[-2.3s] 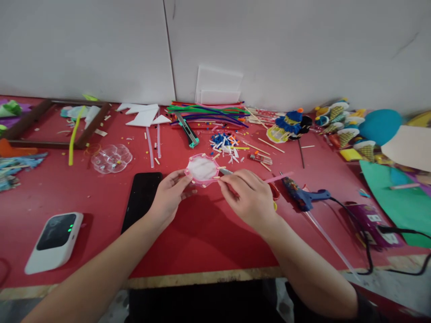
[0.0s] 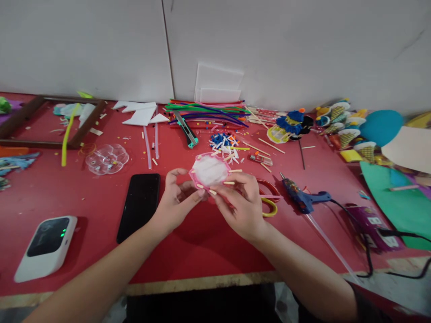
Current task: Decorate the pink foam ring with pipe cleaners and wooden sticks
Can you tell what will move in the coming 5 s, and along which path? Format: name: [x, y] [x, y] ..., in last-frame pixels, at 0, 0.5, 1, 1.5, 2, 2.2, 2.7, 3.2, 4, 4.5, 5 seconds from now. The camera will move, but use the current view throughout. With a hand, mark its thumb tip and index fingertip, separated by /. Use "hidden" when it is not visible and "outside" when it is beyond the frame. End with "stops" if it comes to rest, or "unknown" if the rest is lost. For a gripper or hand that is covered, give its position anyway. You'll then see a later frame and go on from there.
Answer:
pink-rimmed white foam disc with wooden sticks: [209, 170] [208, 168] [207, 171] [204, 172] [202, 173] [203, 175] [203, 175] [206, 179] [210, 181] [209, 184] [211, 181]
pink pipe cleaner: [242, 192] [243, 192] [249, 196] [246, 201] [244, 203] [247, 202] [250, 200] [247, 198] [242, 192] [242, 196] [241, 191]
left hand: [206, 192]/[192, 178] [205, 189]/[206, 185] [203, 187]/[204, 191] [197, 185]/[197, 192] [192, 184]/[196, 192] [193, 185]/[196, 194] [193, 186]/[197, 190] [194, 188]/[199, 190] [200, 191]/[205, 191] [203, 191]/[206, 186] [206, 191]/[208, 182]
right hand: [217, 194]/[211, 188] [220, 193]/[209, 186] [216, 191]/[206, 187] [213, 198]/[201, 190] [214, 199]/[206, 190] [214, 198]/[209, 193] [213, 201]/[207, 192] [218, 200]/[209, 199] [218, 197]/[210, 198] [219, 196]/[208, 186] [218, 195]/[208, 198]

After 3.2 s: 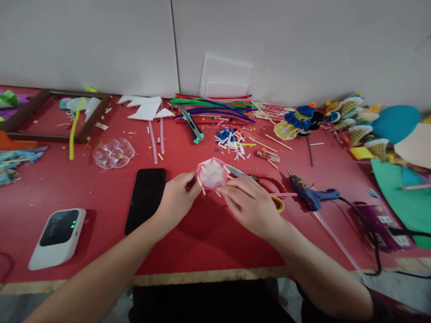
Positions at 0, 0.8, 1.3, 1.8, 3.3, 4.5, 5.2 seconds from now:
pink-rimmed white foam disc with wooden sticks: [212, 173] [216, 175] [216, 178] [218, 175] [221, 175] [222, 174] [218, 172]
pink pipe cleaner: [255, 193] [249, 187] [250, 191] [248, 186] [252, 183] [252, 183] [248, 187]
left hand: [200, 182]/[204, 185] [206, 186]/[211, 186] [210, 185]/[212, 180] [214, 185]/[215, 177] [220, 194]/[219, 185] [221, 193]/[221, 185] [212, 186]/[214, 178]
right hand: [225, 194]/[216, 194] [225, 192]/[216, 193] [226, 191]/[215, 180] [225, 190]/[215, 193] [220, 191]/[218, 196] [221, 190]/[217, 194] [221, 200]/[213, 190]

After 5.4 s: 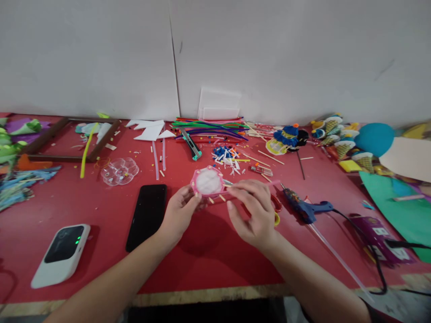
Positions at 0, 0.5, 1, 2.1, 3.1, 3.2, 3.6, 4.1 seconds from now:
pink-rimmed white foam disc with wooden sticks: [207, 182] [204, 177] [206, 184] [209, 185] [215, 190] [214, 191] [211, 195] [211, 193]
pink pipe cleaner: [239, 190] [231, 191] [227, 200] [228, 200] hidden hidden hidden hidden
left hand: [204, 194]/[203, 191] [199, 190]/[196, 183] [198, 191]/[198, 184] [201, 196]/[204, 189] [205, 199]/[205, 191] [204, 199]/[205, 189] [206, 198]/[206, 185] [203, 197]/[205, 191]
right hand: [231, 203]/[225, 193] [224, 196]/[223, 196] [222, 202]/[222, 206] [223, 200]/[226, 209] [220, 201]/[224, 210] [219, 202]/[226, 212] [219, 204]/[224, 214] [221, 205]/[227, 215]

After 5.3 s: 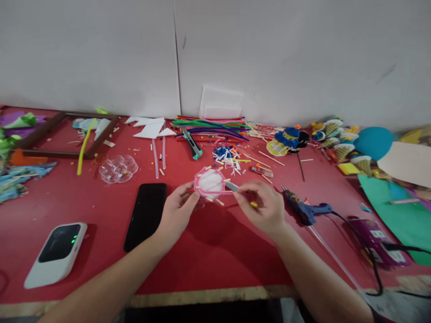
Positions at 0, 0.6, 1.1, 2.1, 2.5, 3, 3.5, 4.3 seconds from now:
pink-rimmed white foam disc with wooden sticks: [209, 182] [214, 186] [215, 186] [211, 188] [207, 184] [203, 177] [194, 170] [204, 178]
pink pipe cleaner: [228, 192] [228, 189] [229, 183] [240, 173] [232, 168] [225, 156] [216, 138] [230, 136]
blue hot glue gun: [302, 209] [302, 209] [302, 209] [302, 209] [302, 209] [308, 202] [266, 224] [249, 221]
left hand: [200, 192]/[200, 185] [204, 194]/[202, 188] [208, 197]/[204, 191] [214, 209]/[199, 180] [209, 204]/[194, 178] [204, 199]/[190, 175] [197, 191]/[174, 164] [207, 200]/[201, 186]
right hand: [236, 195]/[238, 196] [236, 191]/[235, 191] [236, 185]/[235, 186] [284, 167]/[276, 167] [326, 194]/[321, 180] [310, 212]/[306, 199] [251, 225]/[248, 217] [246, 222]/[241, 211]

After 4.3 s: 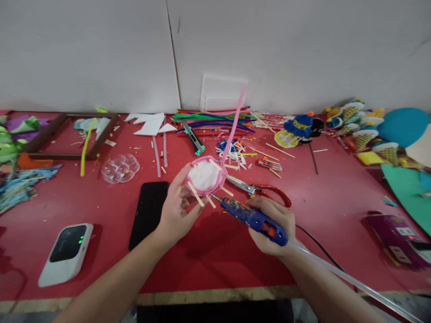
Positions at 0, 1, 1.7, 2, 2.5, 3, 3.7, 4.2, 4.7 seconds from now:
pink-rimmed white foam disc with wooden sticks: [205, 176] [210, 177] [209, 177] [209, 177] [208, 176] [208, 176] [197, 170] [208, 178] [209, 176]
pink pipe cleaner: [233, 128] [229, 143] [230, 138] [229, 138] [227, 140] [226, 140] [210, 151] [228, 160] [231, 153]
blue hot glue gun: [256, 221] [256, 217] [256, 216] [257, 216] [258, 215] [258, 213] [280, 192] hidden hidden
left hand: [210, 199]/[203, 184] [212, 202]/[206, 178] [211, 201]/[206, 175] [211, 200]/[204, 172] [211, 199]/[204, 173] [211, 199]/[200, 169] [202, 187]/[188, 163] [209, 198]/[189, 172] [210, 198]/[193, 173]
right hand: [253, 221]/[247, 210] [253, 220]/[253, 215] [256, 218]/[256, 214] [256, 217]/[256, 214] [257, 217]/[257, 213] [258, 216]/[258, 211] [274, 203]/[271, 186] unknown

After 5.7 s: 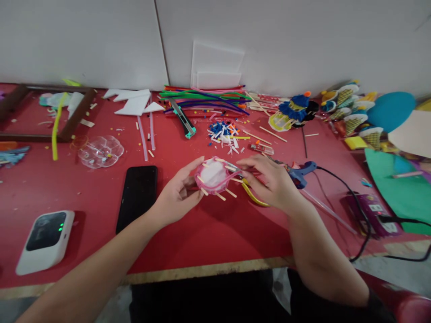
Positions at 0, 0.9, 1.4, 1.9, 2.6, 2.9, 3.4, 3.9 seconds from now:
pink-rimmed white foam disc with wooden sticks: [213, 175] [207, 169] stops
pink pipe cleaner: [232, 176] [229, 178] [228, 180] [232, 184] stops
left hand: [206, 192]/[204, 158] [201, 182]/[193, 153] [200, 181]/[192, 153] [203, 188]/[197, 155] [202, 186]/[196, 155] [202, 186]/[196, 154] [201, 184]/[196, 155] [201, 186]/[197, 158]
right hand: [245, 173]/[236, 167] [244, 181]/[230, 181] [237, 184]/[225, 184] [234, 184]/[220, 185] [227, 190]/[217, 190] stops

